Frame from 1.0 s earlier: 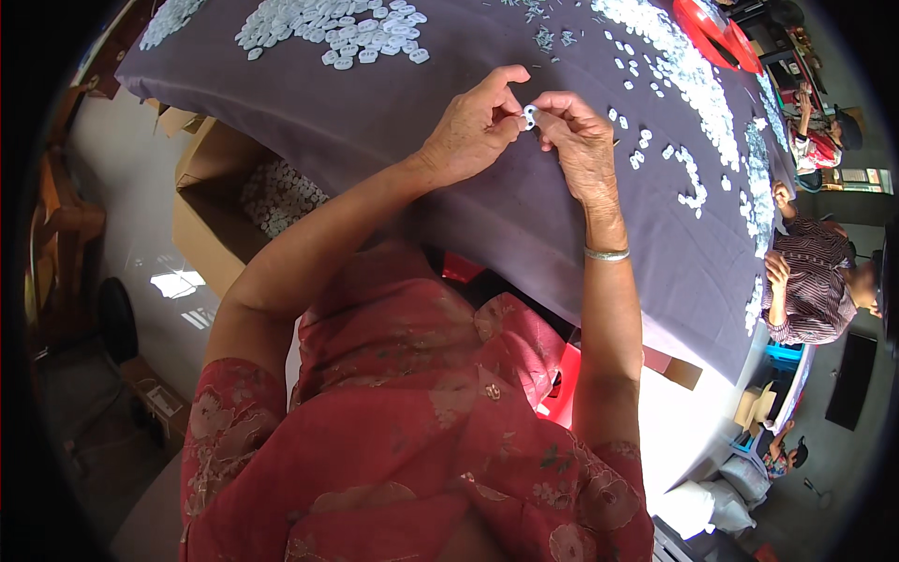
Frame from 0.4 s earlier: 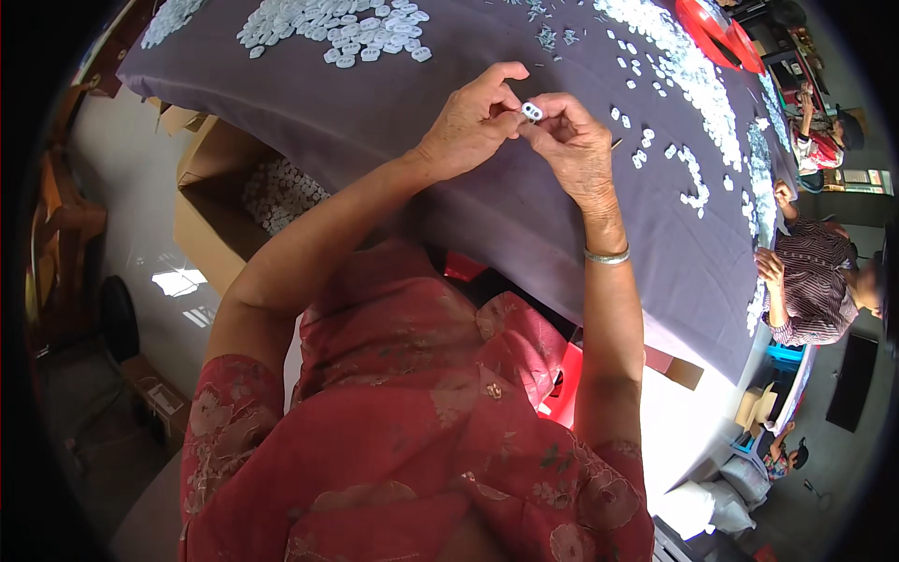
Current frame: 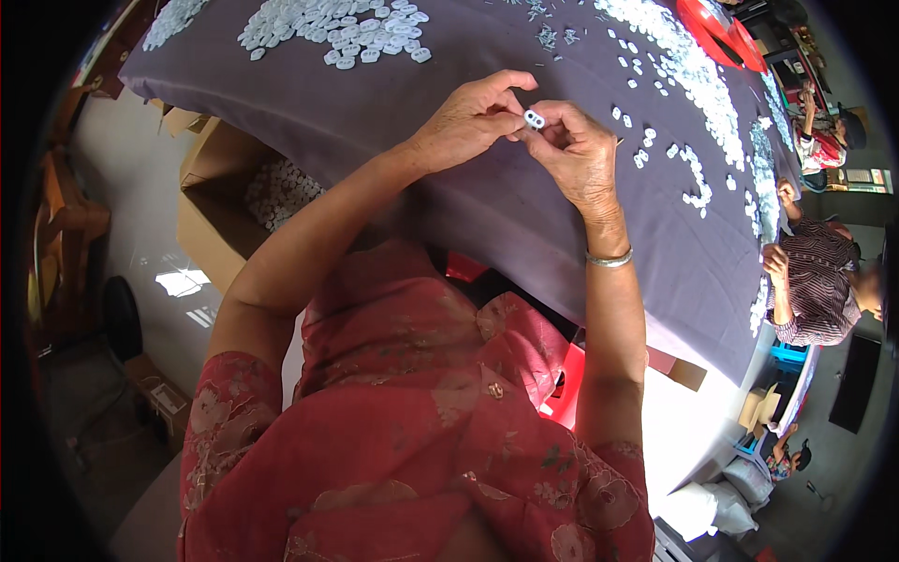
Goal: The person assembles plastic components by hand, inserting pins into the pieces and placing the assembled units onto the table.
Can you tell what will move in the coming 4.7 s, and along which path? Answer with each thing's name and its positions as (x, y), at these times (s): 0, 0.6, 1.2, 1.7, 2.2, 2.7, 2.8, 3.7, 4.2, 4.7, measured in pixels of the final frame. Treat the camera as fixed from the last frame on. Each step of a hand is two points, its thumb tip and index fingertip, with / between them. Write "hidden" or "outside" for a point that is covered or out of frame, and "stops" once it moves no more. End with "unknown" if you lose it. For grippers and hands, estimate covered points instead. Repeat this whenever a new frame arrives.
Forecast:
white oval plastic piece with two holes: (534, 119) (534, 128) (530, 142) hidden hidden hidden (435, 54) hidden hidden hidden
left hand: (518, 117)/(536, 86) (532, 121)/(538, 88) (526, 131)/(543, 100) (520, 126)/(544, 96) (523, 121)/(548, 88) (476, 73)/(488, 54) (433, 51)/(444, 39) (455, 53)/(463, 31) (404, 7)/(405, 4) (383, 2)/outside
right hand: (532, 129)/(534, 114) (528, 134)/(532, 116) (511, 141)/(537, 137) (510, 136)/(539, 144) (508, 132)/(538, 139) (505, 130)/(537, 125) (508, 129)/(538, 126) (514, 131)/(541, 137) stops

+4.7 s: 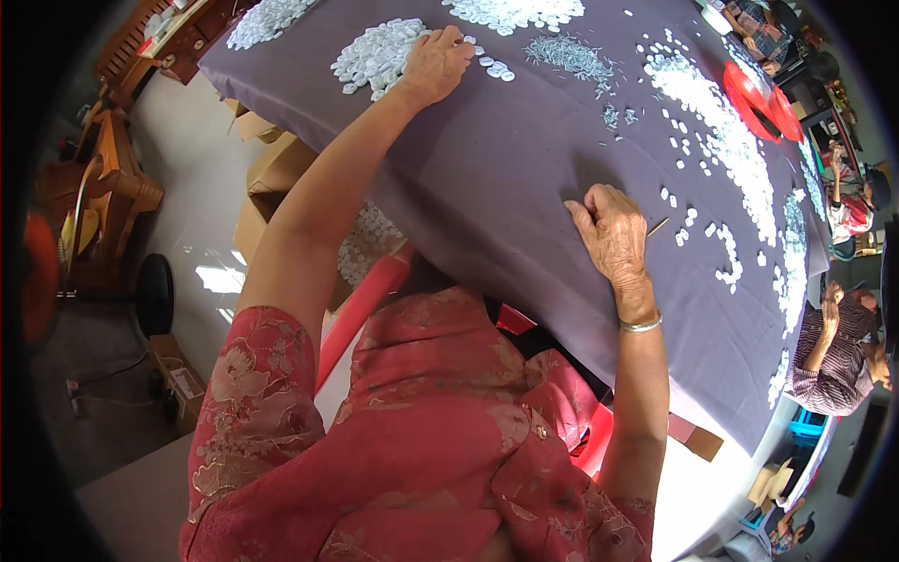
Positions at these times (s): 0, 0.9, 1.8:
left hand: (467, 60)/(469, 54) (555, 148)/(558, 139) (556, 150)/(558, 145)
right hand: (575, 203)/(598, 211) (722, 253)/(724, 253) (707, 276)/(710, 272)

